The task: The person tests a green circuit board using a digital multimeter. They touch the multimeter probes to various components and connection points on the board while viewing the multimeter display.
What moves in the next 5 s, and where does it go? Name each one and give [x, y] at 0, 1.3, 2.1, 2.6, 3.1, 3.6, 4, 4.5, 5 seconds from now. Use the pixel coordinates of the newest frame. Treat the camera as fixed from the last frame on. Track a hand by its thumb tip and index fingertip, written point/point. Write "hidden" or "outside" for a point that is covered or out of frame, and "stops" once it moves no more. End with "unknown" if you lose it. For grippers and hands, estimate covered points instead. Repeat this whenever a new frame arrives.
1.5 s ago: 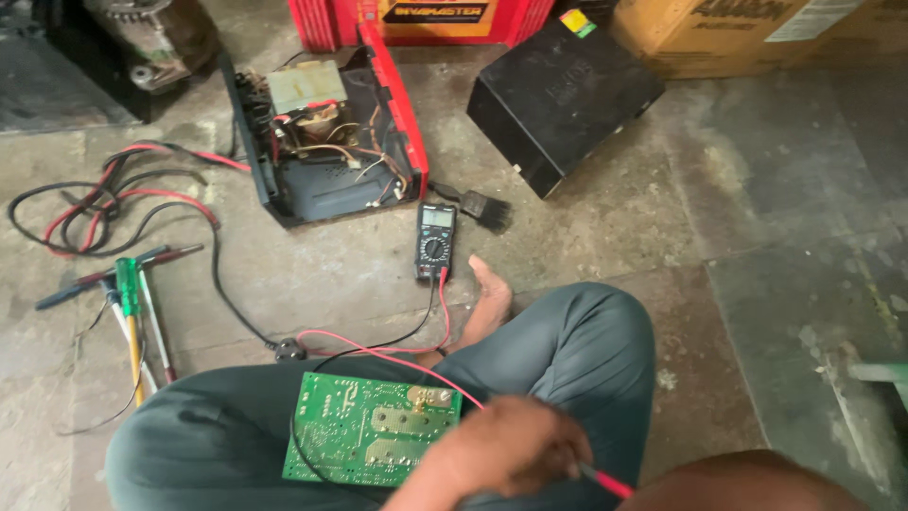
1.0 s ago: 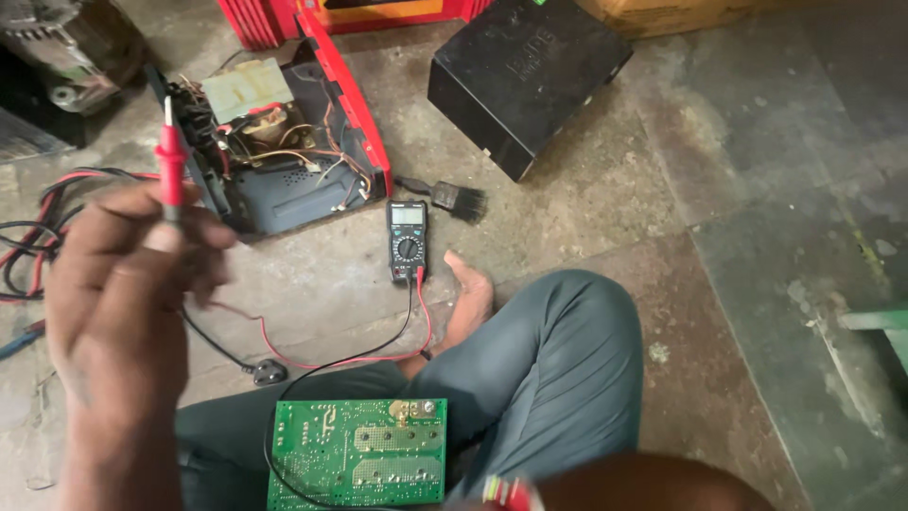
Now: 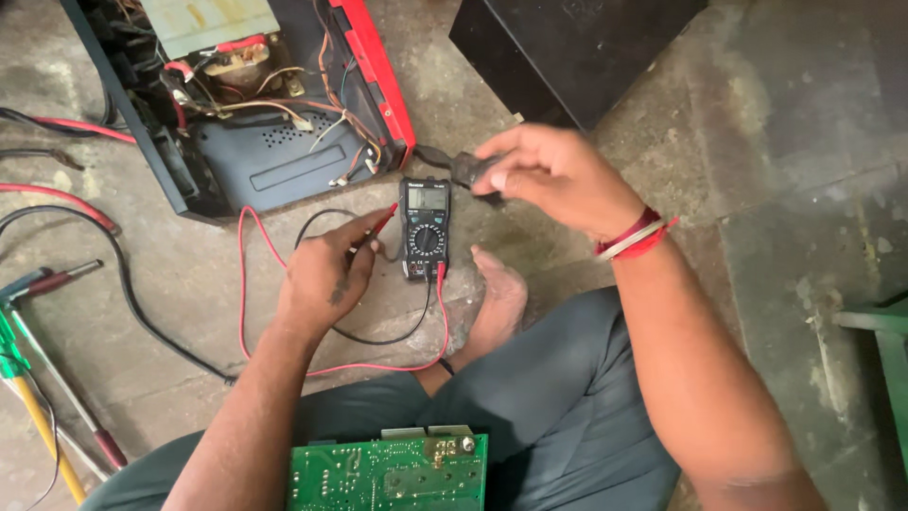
red multimeter probe: [377, 227] [330, 201] [331, 206] [335, 207] [337, 207] [348, 213] [341, 215] [130, 228] [182, 391]
black multimeter probe: [490, 168] [496, 209] [498, 203] [492, 197] [453, 218] [504, 228] [488, 187] [551, 128] [508, 306]
left hand: [368, 250]/[383, 212] [343, 206]/[344, 193] [344, 210]/[341, 196] [350, 215]/[345, 201] [350, 219]/[346, 205] [344, 216]/[344, 202] [342, 222]/[343, 206] [140, 322]/[146, 242] [129, 441]/[170, 389]
right hand: [495, 178]/[480, 162] [472, 180]/[472, 176] [468, 198]/[467, 191] [462, 194]/[455, 184] [456, 174]/[443, 173] [457, 179]/[456, 177] [474, 189]/[479, 184] [510, 130]/[538, 142] [546, 308]/[512, 298]

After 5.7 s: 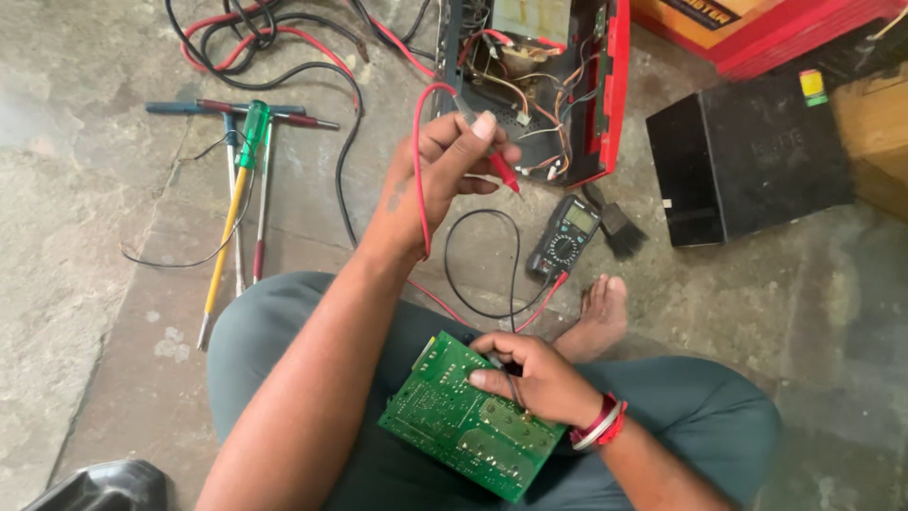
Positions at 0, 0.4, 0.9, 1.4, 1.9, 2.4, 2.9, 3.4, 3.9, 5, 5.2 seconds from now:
red multimeter probe: [494, 156] [505, 153] [507, 157] [510, 158] [509, 159] [532, 202] [532, 280] [409, 250] stops
black multimeter probe: [498, 363] [507, 354] [510, 357] [511, 359] [511, 358] [584, 315] [547, 325] [476, 242] [474, 302] stops
thin black wire: [220, 250] [220, 250] [220, 250] [220, 250] [220, 250] [220, 250] [220, 250] [220, 250] [210, 270] [524, 266] [516, 268]
left hand: [480, 119]/[494, 144] [478, 116]/[493, 139] [480, 120]/[494, 143] [484, 118]/[497, 144] [483, 120]/[496, 145] [541, 199]/[513, 226] [542, 299]/[535, 282] [461, 246]/[460, 241] [304, 160]/[269, 152] [540, 293]/[538, 284] [550, 280]/[546, 274]
right hand: [470, 379]/[461, 360] [469, 373]/[460, 351] [469, 375]/[461, 351] [468, 375]/[458, 350] [469, 372]/[457, 349] [530, 331]/[535, 277] [525, 345]/[522, 308] [564, 313]/[552, 278] [555, 326]/[549, 292] [666, 260]/[642, 257] [576, 297]/[567, 272]

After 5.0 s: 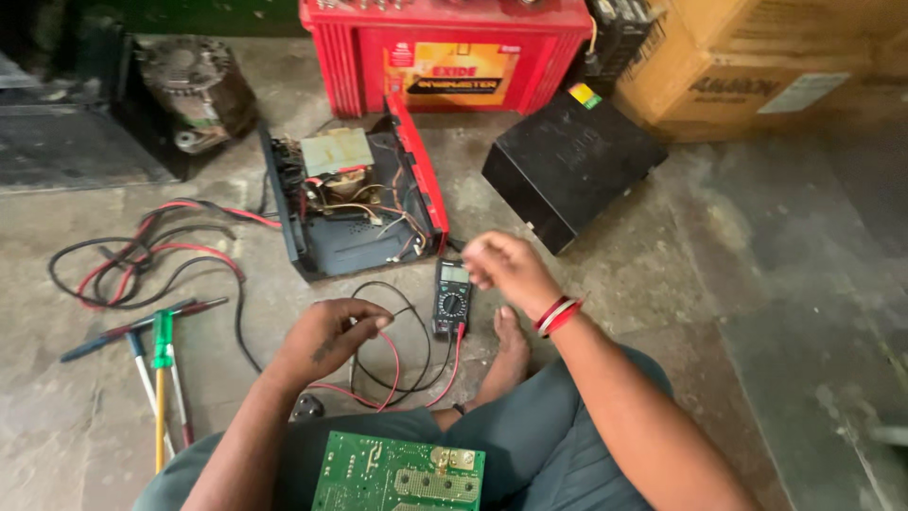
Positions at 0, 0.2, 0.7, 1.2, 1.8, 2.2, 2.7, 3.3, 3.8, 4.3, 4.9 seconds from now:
thin black wire: [404, 308] [394, 297] [345, 259] [336, 261] [344, 264] [360, 271] [346, 272] [349, 278] [363, 283] [350, 267] [345, 266]
left hand: [386, 326]/[389, 319] [388, 312]/[391, 308] [341, 282]/[360, 267] [372, 293]/[381, 276] [366, 302]/[360, 288] [380, 303]/[367, 287] [372, 297]/[375, 293] [352, 303]/[362, 306] [370, 306]/[366, 292] [362, 294]/[360, 291] [363, 292]/[368, 295]
right hand: [467, 252]/[459, 257] [413, 314]/[402, 299] [406, 305]/[399, 272] [383, 294]/[382, 284] [407, 290]/[399, 287] [407, 295]/[402, 294] [419, 256]/[419, 261] [385, 278]/[388, 275] [394, 296]/[397, 308] [423, 253]/[420, 266] [428, 237]/[426, 235]

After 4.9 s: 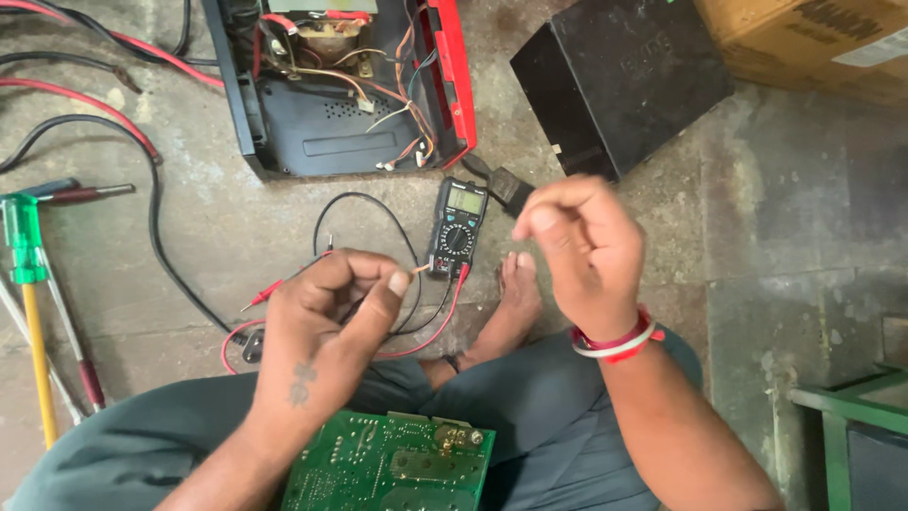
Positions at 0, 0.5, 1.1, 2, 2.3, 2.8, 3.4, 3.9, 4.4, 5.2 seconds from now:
thin black wire: [411, 273] [431, 287] [437, 287] [438, 269] [447, 274] [431, 273] [370, 251] [413, 286] [434, 293] [431, 299]
left hand: [404, 286]/[406, 286] [423, 300]/[419, 286] [433, 299]/[429, 287] [428, 278]/[439, 267] [436, 282]/[446, 273] [413, 278]/[426, 269] [361, 258]/[369, 243] [381, 269]/[398, 283] [411, 297]/[428, 300] [412, 309]/[412, 306]
right hand: [527, 224]/[521, 218] [462, 289]/[451, 278] [467, 280]/[458, 276] [457, 277]/[453, 274] [461, 279]/[457, 279] [442, 285]/[445, 257] [491, 233]/[492, 221] [424, 289]/[432, 278] [445, 286]/[449, 278] [445, 284]/[450, 280]

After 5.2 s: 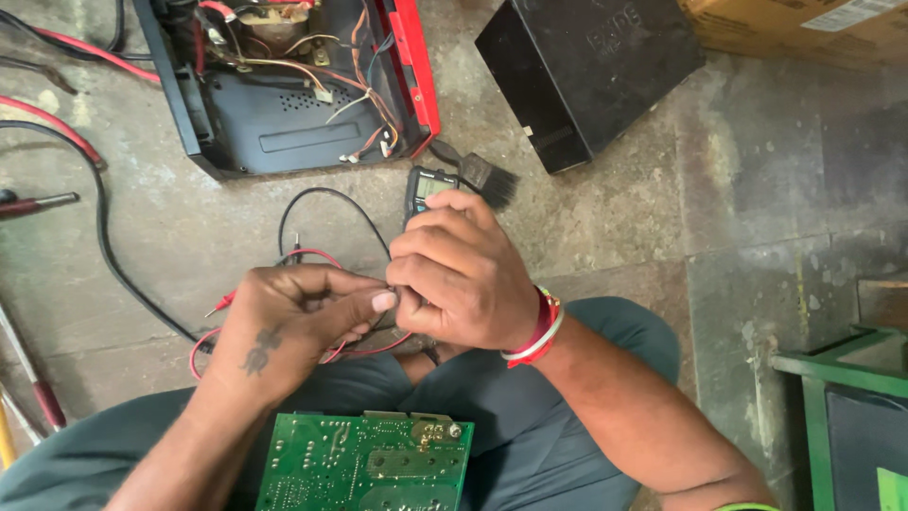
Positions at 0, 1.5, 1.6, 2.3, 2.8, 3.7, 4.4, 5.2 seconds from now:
thin black wire: [393, 292] [394, 257] [395, 258] [398, 263] [404, 264] [384, 245] [383, 250] [389, 253]
left hand: [377, 303]/[378, 300] [383, 284]/[381, 271] [380, 286]/[383, 272] [383, 289]/[390, 275] [390, 292]/[393, 280] [380, 270]/[373, 245] [370, 248]/[370, 244] [358, 256]/[367, 238]
right hand: [405, 276]/[407, 271] [438, 233]/[418, 228] [435, 236]/[409, 230] [422, 249]/[398, 248] [418, 240]/[400, 248] [397, 254]/[389, 241] [396, 261]/[386, 252] [403, 269]/[399, 257]

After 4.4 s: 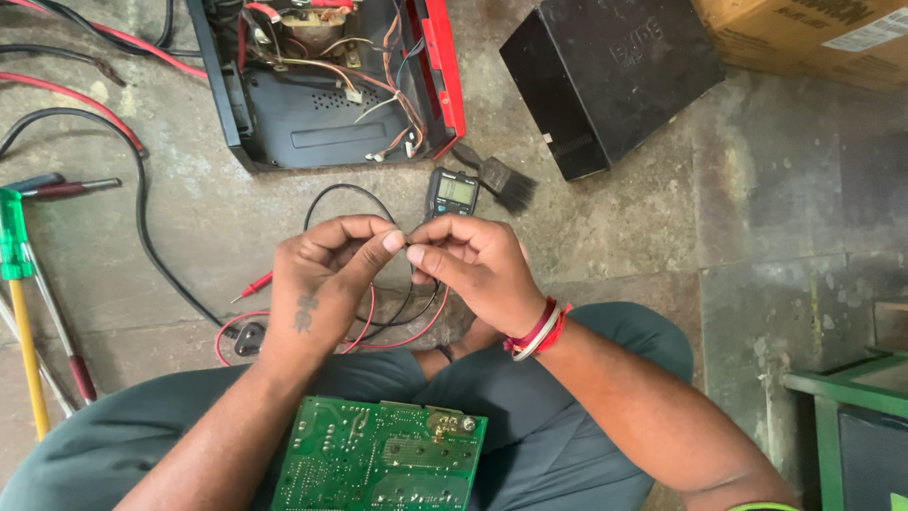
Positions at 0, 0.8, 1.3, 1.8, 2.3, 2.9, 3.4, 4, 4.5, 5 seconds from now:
thin black wire: [407, 243] [413, 245] [415, 253] [418, 258] [415, 257] [414, 254] [464, 204] [479, 197] [475, 244] [452, 279]
left hand: [395, 240]/[394, 237] [385, 246]/[394, 230] [392, 248]/[396, 240] [393, 252]/[400, 242] [394, 247]/[399, 245] [394, 249]/[394, 238] [434, 283]/[434, 228] [356, 323]/[365, 306] [327, 302]/[340, 285] [360, 349]/[351, 335]
right hand: [419, 254]/[410, 246] [426, 262]/[422, 250] [430, 266]/[421, 257] [435, 267]/[422, 266] [432, 266]/[418, 266] [430, 267]/[418, 256] [474, 219]/[466, 203] [484, 200]/[489, 196] [478, 205]/[483, 204] [477, 205]/[482, 203]

